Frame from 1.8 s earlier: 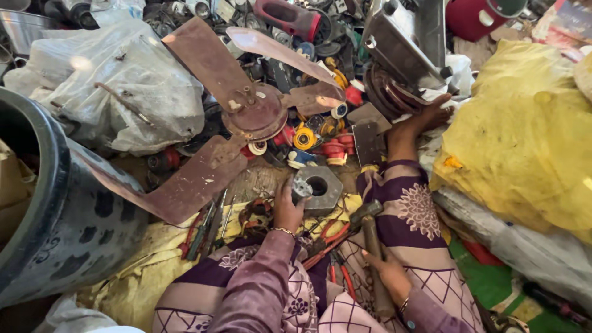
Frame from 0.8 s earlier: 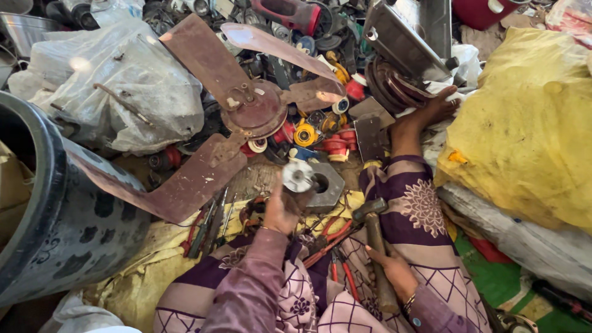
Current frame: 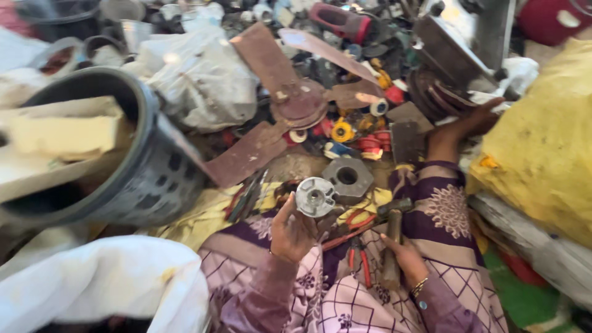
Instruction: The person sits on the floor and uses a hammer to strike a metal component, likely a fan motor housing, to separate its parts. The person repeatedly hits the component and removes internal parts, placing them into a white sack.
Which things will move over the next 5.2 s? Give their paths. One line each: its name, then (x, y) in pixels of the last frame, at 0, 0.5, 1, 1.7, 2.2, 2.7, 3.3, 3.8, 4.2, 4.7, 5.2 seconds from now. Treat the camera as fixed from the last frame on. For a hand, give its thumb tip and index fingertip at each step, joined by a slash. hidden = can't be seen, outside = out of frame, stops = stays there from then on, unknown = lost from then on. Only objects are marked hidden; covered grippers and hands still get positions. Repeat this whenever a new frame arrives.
round silver motor end cover: (315, 197) outside hidden hidden hidden hidden hidden hidden hidden hidden hidden
small round metal bearing housing: hidden hidden hidden hidden (318, 179) (329, 186) (324, 186) (324, 185) stops
left hand: (291, 194)/(316, 184) outside (197, 326)/(156, 295) (324, 171)/(324, 170) (315, 170)/(315, 168) (317, 174)/(328, 173) (312, 173)/(325, 171) (315, 171)/(324, 168) (312, 169)/(327, 165) stops
right hand: (383, 239)/(385, 241) (388, 232)/(385, 240) (385, 243)/(381, 248) (384, 205)/(389, 197) (356, 174)/(359, 163) (361, 160)/(362, 153) (367, 180)/(361, 179) (366, 169)/(358, 165) (351, 171)/(352, 167) (362, 185)/(361, 180) (366, 181)/(366, 180)

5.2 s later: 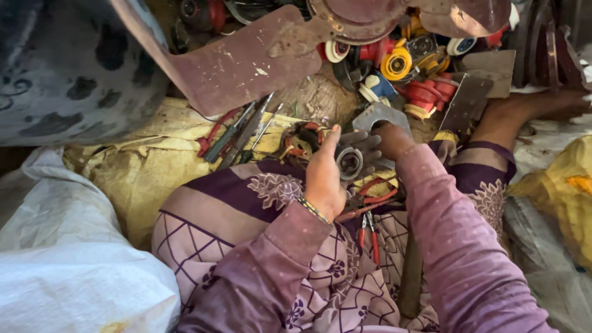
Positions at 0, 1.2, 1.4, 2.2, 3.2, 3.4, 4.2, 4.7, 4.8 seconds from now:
small round metal bearing housing: (349, 163) (363, 175) (380, 186) (365, 193) (362, 193) (362, 190) (371, 197) (347, 181) (346, 181)
left hand: (334, 130)/(363, 135) (355, 149)/(386, 150) (379, 181)/(390, 156) (363, 179)/(375, 176) (355, 162)/(371, 167) (355, 165)/(371, 170) (381, 203)/(379, 195) (353, 164)/(355, 164) (354, 166)/(355, 165)
right hand: (375, 143)/(374, 140) (406, 187)/(386, 170) (414, 187)/(388, 174) (388, 198)/(372, 190) (387, 209)/(386, 189) (387, 207)/(388, 190) (400, 202)/(399, 195) (439, 178)/(428, 174) (513, 154)/(492, 145)

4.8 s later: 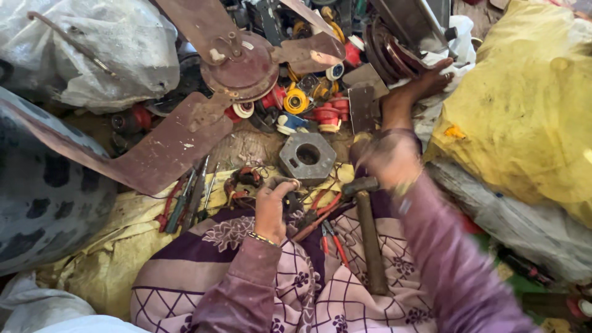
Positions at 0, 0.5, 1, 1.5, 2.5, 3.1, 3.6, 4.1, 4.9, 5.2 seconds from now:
motor stator with copper windings: (244, 186) (244, 186) (244, 186) (244, 186) (244, 186) (240, 188) (243, 183) (296, 187) (361, 211) (357, 213)
small round metal bearing housing: (290, 199) (282, 193) (160, 228) hidden hidden hidden hidden hidden hidden hidden
left hand: (291, 184)/(291, 184) (284, 183)/(286, 179) (156, 233)/(154, 216) unknown
right hand: (393, 124)/(378, 124) (393, 169)/(376, 169) (360, 194)/(352, 193) (378, 204)/(371, 201) (366, 196)/(359, 195) (363, 197)/(356, 198) (361, 196)/(356, 197) (349, 206)/(345, 193) (387, 188)/(350, 190) (382, 188)/(344, 193)

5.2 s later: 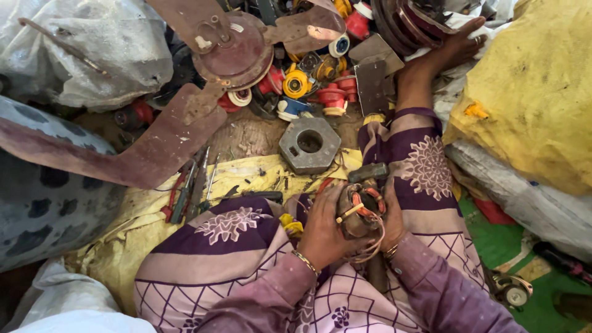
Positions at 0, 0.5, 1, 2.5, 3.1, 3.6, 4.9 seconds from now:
wooden-handled hammer: (376, 254) (376, 254) (369, 225) (466, 158) (381, 183) (344, 178) (526, 190)
motor stator with copper windings: (359, 209) (314, 191) (293, 153) (300, 159) stops
left hand: (369, 242)/(339, 182) (328, 207)/(300, 164) (308, 167)/(279, 128) (311, 180)/(284, 136) (309, 179)/(282, 137) (307, 182)/(283, 140) (308, 182)/(281, 135)
right hand: (393, 179)/(350, 184) (372, 182)/(360, 180) (367, 186)/(362, 184) (426, 204)/(417, 181) (379, 207)/(374, 203) (347, 189)/(350, 200) (423, 195)/(398, 187)

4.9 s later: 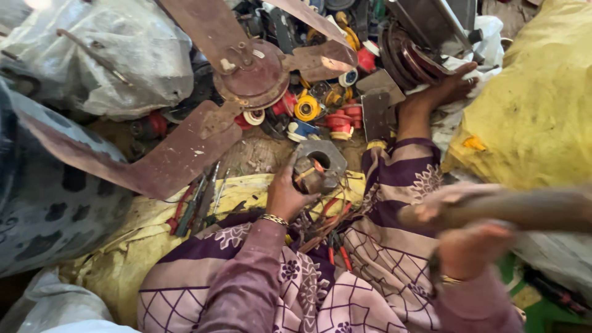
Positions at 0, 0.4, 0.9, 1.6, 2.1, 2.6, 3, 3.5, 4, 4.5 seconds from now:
wooden-handled hammer: (527, 209) (368, 213) (455, 199) (375, 216) (371, 214) (370, 214) (369, 213) (366, 215) (371, 218) (375, 221)
left hand: (319, 197)/(296, 151) (320, 196)/(301, 152) (323, 197)/(303, 154) (320, 195)/(293, 156) (312, 199)/(284, 155) (323, 198)/(287, 155) (324, 197)/(298, 185) (319, 185)/(297, 196) (318, 194)/(316, 156) (326, 199)/(304, 159)
right hand: (432, 211)/(407, 204) (369, 215)/(366, 232) (402, 213)/(384, 213) (366, 210)/(363, 223) (361, 211)/(358, 222) (360, 210)/(357, 221) (359, 210)/(356, 222) (357, 211)/(354, 221) (363, 210)/(359, 215) (368, 205)/(365, 213)

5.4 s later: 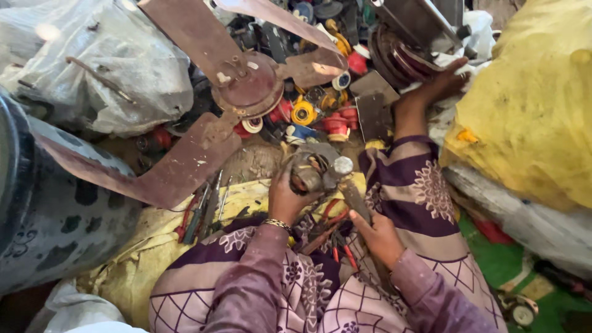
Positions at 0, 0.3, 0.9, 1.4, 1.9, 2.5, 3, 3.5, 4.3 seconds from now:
wooden-handled hammer: (363, 215) (485, 183) (372, 205) (347, 211) (537, 199) (395, 190) (352, 218) (538, 208) (528, 166)
motor stator with copper windings: (306, 174) (311, 180) (309, 177) (306, 183) (308, 182) (308, 179) (303, 183) stops
right hand: (352, 216)/(354, 220) (456, 217)/(430, 200) (373, 217)/(368, 214) (343, 207)/(347, 223) (521, 220)/(457, 198) (403, 209)/(384, 213) (352, 211)/(344, 229) (489, 205)/(439, 211) (520, 187)/(459, 191)

